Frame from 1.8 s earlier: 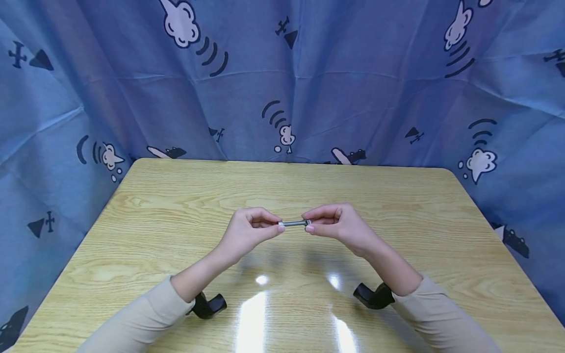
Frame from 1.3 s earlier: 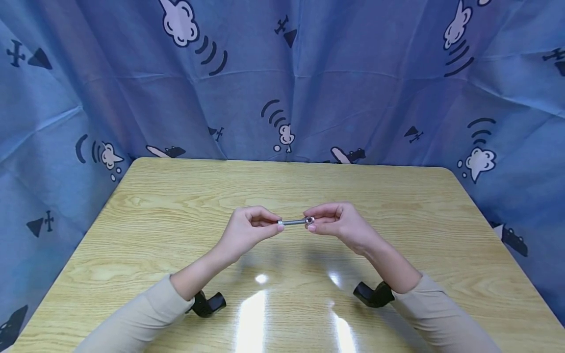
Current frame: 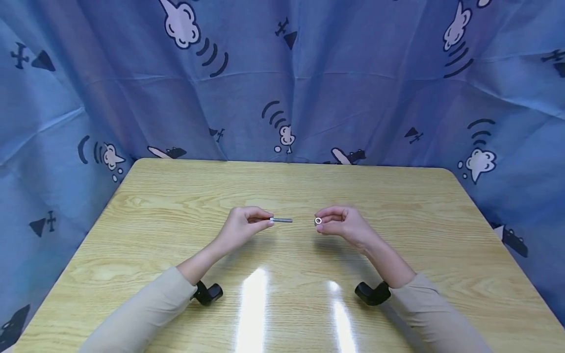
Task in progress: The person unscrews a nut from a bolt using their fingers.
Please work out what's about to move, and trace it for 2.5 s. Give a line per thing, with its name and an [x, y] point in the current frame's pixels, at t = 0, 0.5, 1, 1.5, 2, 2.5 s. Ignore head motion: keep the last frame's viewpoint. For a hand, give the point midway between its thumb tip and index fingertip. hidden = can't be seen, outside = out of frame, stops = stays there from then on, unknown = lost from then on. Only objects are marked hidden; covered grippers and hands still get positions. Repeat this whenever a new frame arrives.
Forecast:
silver metal bolt: [281, 220] [279, 226] [279, 230] stops
silver hex nut: [318, 221] [315, 222] [314, 223] [313, 228] [310, 232] [310, 233]
left hand: [283, 221] [282, 226] [284, 229] [282, 232] stops
right hand: [326, 222] [323, 222] [322, 223] [321, 229] [319, 232] [319, 235]

